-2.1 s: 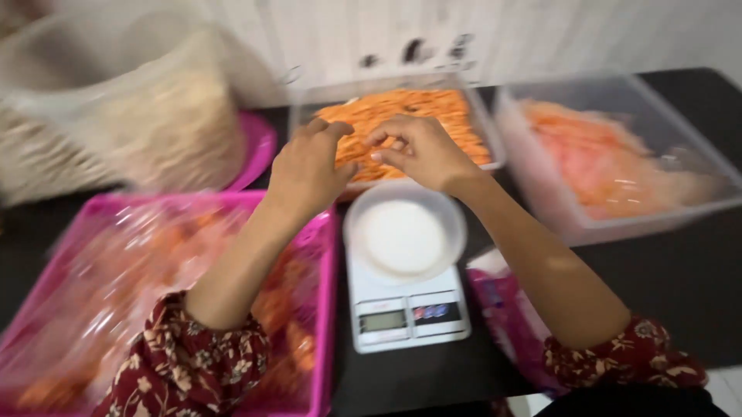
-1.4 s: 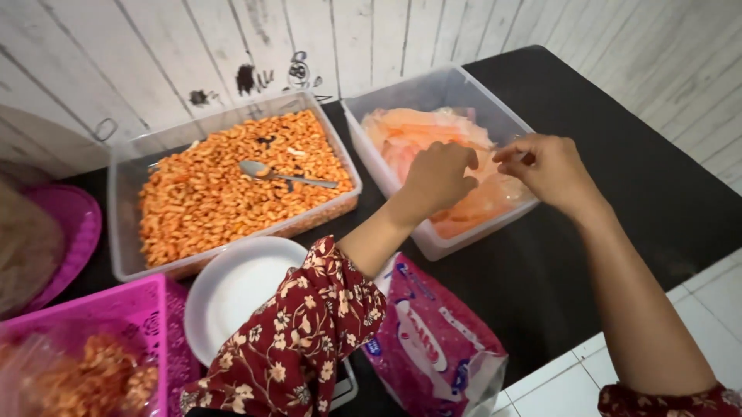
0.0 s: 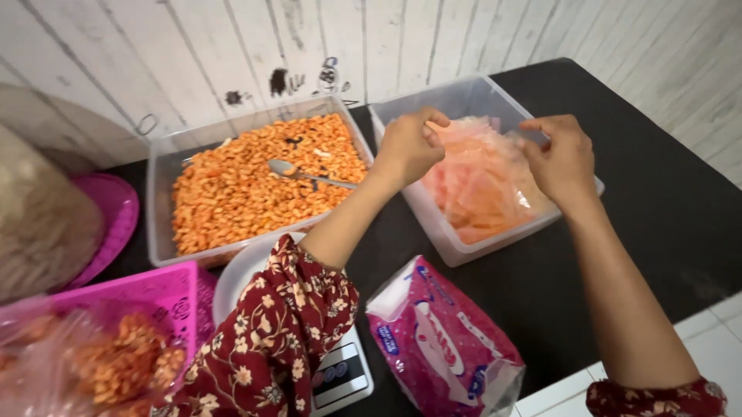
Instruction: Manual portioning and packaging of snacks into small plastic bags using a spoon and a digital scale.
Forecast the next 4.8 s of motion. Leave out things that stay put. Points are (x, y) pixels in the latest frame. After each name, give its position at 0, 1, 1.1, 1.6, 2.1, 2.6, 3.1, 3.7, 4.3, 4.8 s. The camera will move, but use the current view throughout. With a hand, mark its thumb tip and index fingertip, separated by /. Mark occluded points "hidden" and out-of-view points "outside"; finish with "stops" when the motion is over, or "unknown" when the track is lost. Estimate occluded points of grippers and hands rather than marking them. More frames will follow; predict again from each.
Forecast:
small clear zip bag: (464, 148) (269, 137) (267, 141) (259, 145) (259, 158) (264, 153) (264, 163) stops
left hand: (437, 149)/(446, 126) (255, 155)/(239, 125) (254, 160)/(243, 133) (229, 159)/(221, 139) (263, 162)/(259, 169) (267, 168)/(271, 166) (268, 172)/(271, 170) (266, 173)/(265, 178) (281, 191)/(264, 132) (280, 177)/(261, 137)
right hand: (524, 142)/(524, 126) (295, 109)/(297, 109) (294, 126)/(296, 126) (288, 146)/(292, 143) (278, 175)/(284, 170) (270, 178)/(276, 160) (272, 166)/(263, 161) (273, 164)/(268, 170) (267, 164)/(265, 151) (272, 150)/(275, 144)

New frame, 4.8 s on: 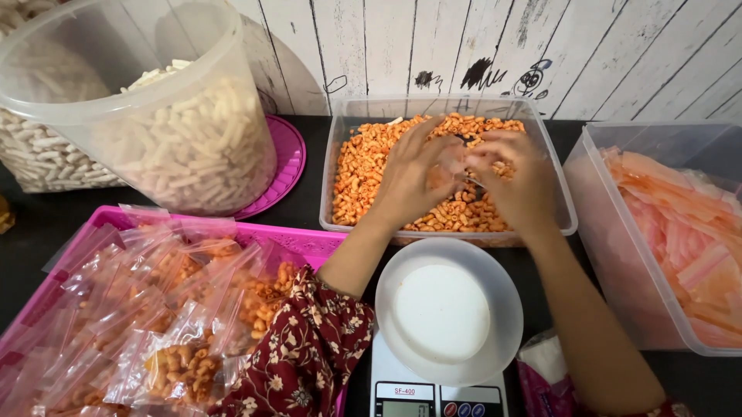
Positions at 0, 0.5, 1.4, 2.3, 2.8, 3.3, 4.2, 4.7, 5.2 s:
metal spoon: (477, 183) (480, 184) (480, 176) (524, 146) (485, 151) (522, 157) (557, 134) (494, 147) (520, 163)
small clear zip bag: (449, 166) (435, 152) (428, 151) (451, 165) (443, 168) (435, 159) (438, 165) (441, 169) (436, 150)
left hand: (462, 187)/(462, 141) (456, 173)/(441, 126) (439, 169)/(427, 129) (463, 184)/(453, 141) (450, 192)/(443, 147) (441, 176)/(433, 143) (442, 180)/(436, 144) (461, 179)/(446, 149) (463, 170)/(443, 136)
right hand: (469, 158)/(474, 152) (509, 199)/(500, 198) (502, 155)/(491, 155) (559, 127)/(554, 122) (505, 136)/(500, 130) (558, 135)/(552, 131) (611, 116)/(610, 109) (533, 124)/(524, 124) (557, 140)/(558, 131)

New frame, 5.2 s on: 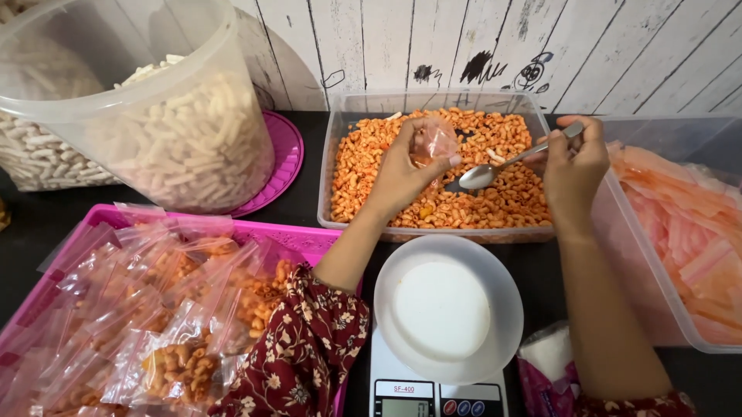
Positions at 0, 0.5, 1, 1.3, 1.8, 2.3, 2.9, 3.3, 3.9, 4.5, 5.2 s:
metal spoon: (519, 156) (497, 163) (533, 146) (550, 126) (521, 139) (536, 135) (530, 132) (496, 178) (475, 198) stops
small clear zip bag: (434, 144) (437, 154) (437, 154) (442, 160) (446, 168) (445, 166) (444, 163) (441, 160) (439, 175) (441, 255) (430, 251)
left hand: (461, 163)/(440, 129) (465, 176)/(445, 140) (447, 168)/(440, 149) (443, 179)/(444, 152) (464, 182)/(450, 156) (455, 185)/(447, 164) (467, 187)/(456, 146) (453, 167)/(447, 149) (444, 151)/(430, 146) (426, 242)/(423, 220) (427, 232)/(419, 199)
right hand: (557, 133)/(557, 123) (528, 144)/(527, 138) (576, 127)/(569, 117) (606, 107)/(603, 94) (572, 118)/(565, 110) (586, 110)/(582, 101) (578, 110)/(577, 105) (510, 185)/(510, 171) (470, 164)/(471, 146) (469, 232)/(471, 223) (452, 233)/(465, 199)

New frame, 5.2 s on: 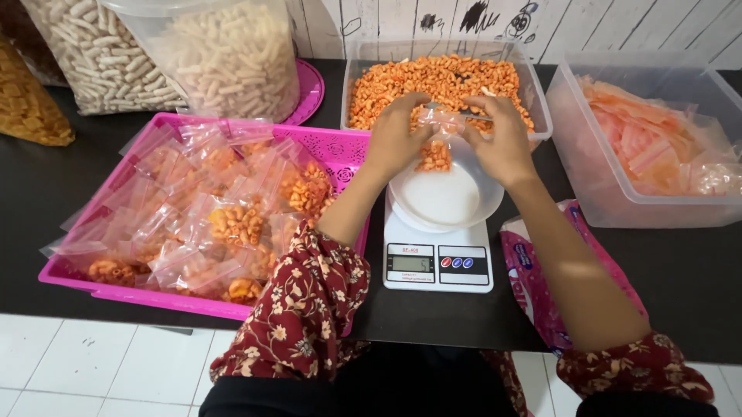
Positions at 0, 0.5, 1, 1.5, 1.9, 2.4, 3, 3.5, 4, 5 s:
small clear zip bag: (437, 141) (439, 141) (435, 145) (432, 131) (376, 129) (305, 194) (307, 196) (306, 196) (325, 213) hidden
left hand: (435, 127)/(429, 100) (443, 129)/(440, 101) (431, 119)/(433, 107) (435, 103)/(432, 94) (359, 112)/(354, 89) (305, 207)/(282, 144) (301, 219)/(292, 164) (303, 213)/(291, 165) (335, 135)/(332, 112) (646, 150)/(637, 137)
right hand: (454, 127)/(465, 99) (453, 127)/(458, 106) (447, 125)/(448, 109) (451, 116)/(454, 108) (390, 97)/(387, 83) (307, 167)/(299, 174) (308, 188)/(297, 180) (315, 201)/(290, 170) (362, 136)/(352, 121) (703, 158)/(700, 145)

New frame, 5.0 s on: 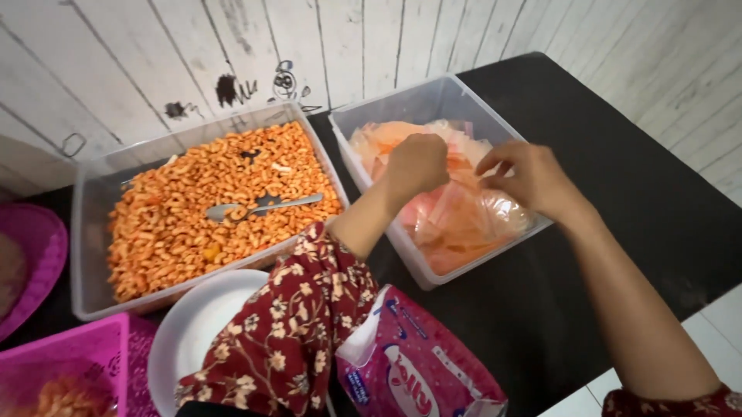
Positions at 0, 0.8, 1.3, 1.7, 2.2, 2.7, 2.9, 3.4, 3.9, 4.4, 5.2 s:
small clear zip bag: hidden (459, 195) (480, 163) (457, 105) (262, 136) (198, 190) (208, 183) (222, 193) (214, 181) (212, 176) (223, 188)
left hand: (445, 177)/(435, 165) (442, 191)/(447, 182) (445, 201)/(439, 182) (431, 162)/(412, 111) (248, 132)/(242, 135) (203, 192)/(197, 184) (215, 191)/(200, 191) (229, 199)/(210, 199) (208, 185)/(174, 156) (206, 187)/(210, 189) (229, 202)/(226, 203)
right hand: (485, 183)/(479, 171) (459, 203)/(456, 192) (488, 144)/(486, 136) (487, 106)/(497, 103) (284, 133)/(287, 107) (209, 180)/(201, 168) (222, 174)/(209, 161) (228, 182)/(217, 176) (231, 175)/(237, 169) (221, 199)/(232, 194) (232, 180)/(221, 189)

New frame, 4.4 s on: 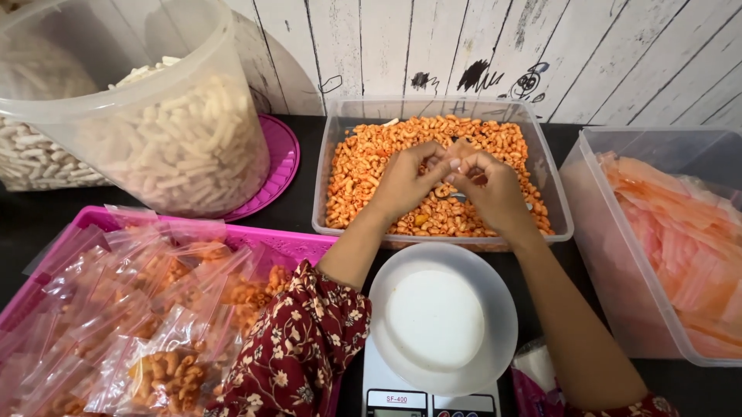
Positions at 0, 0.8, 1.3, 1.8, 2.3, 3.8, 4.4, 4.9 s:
metal spoon: (463, 197) (463, 197) (463, 197) (463, 197) (463, 197) (471, 194) (477, 188) (507, 161)
small clear zip bag: (456, 156) (455, 170) (452, 162) (451, 166) (450, 164) (426, 137) (424, 138) (416, 136)
left hand: (454, 165)/(453, 167) (450, 184)/(445, 184) (465, 198)/(465, 132) (458, 184)/(464, 142) (457, 178)/(457, 147) (451, 155)/(426, 112) (450, 150)/(423, 111) (439, 144)/(411, 109)
right hand: (446, 179)/(457, 178) (471, 166)/(458, 171) (466, 168)/(465, 142) (464, 165)/(463, 148) (465, 167)/(469, 157) (493, 201)/(494, 202) (489, 158)/(482, 168) (542, 138)/(539, 134)

